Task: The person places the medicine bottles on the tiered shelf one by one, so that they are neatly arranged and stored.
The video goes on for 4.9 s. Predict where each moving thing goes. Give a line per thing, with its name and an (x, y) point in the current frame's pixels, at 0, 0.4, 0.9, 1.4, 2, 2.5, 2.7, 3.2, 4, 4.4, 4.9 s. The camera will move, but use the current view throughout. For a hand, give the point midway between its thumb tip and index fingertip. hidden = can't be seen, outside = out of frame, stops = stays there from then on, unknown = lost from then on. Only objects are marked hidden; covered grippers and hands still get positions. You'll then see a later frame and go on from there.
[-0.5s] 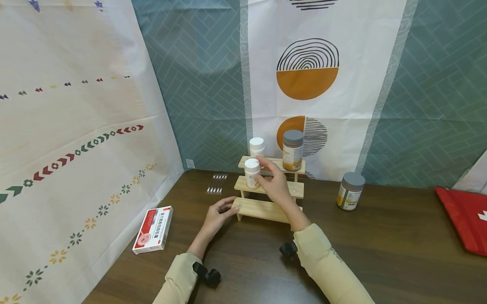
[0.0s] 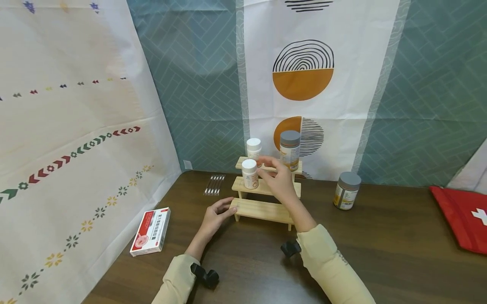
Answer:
right hand: (256, 164) (274, 152) (300, 144) (347, 155) (354, 165) (346, 174) (346, 175) (346, 177) (345, 178) (343, 178) (341, 181)

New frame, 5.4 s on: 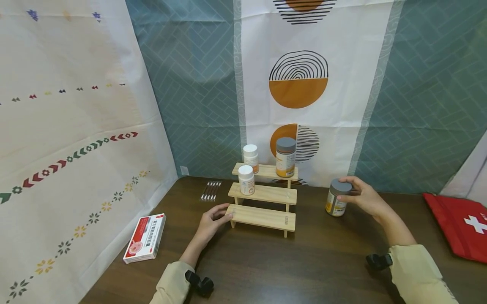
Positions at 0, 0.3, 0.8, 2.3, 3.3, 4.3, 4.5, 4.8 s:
gray-capped medicine bottle with yellow and white label: (338, 198) (337, 198) (341, 188) (320, 160) (294, 164) (280, 181) stops
right hand: (335, 188) (334, 187) (338, 177) (325, 150) (298, 154) (280, 170) stops

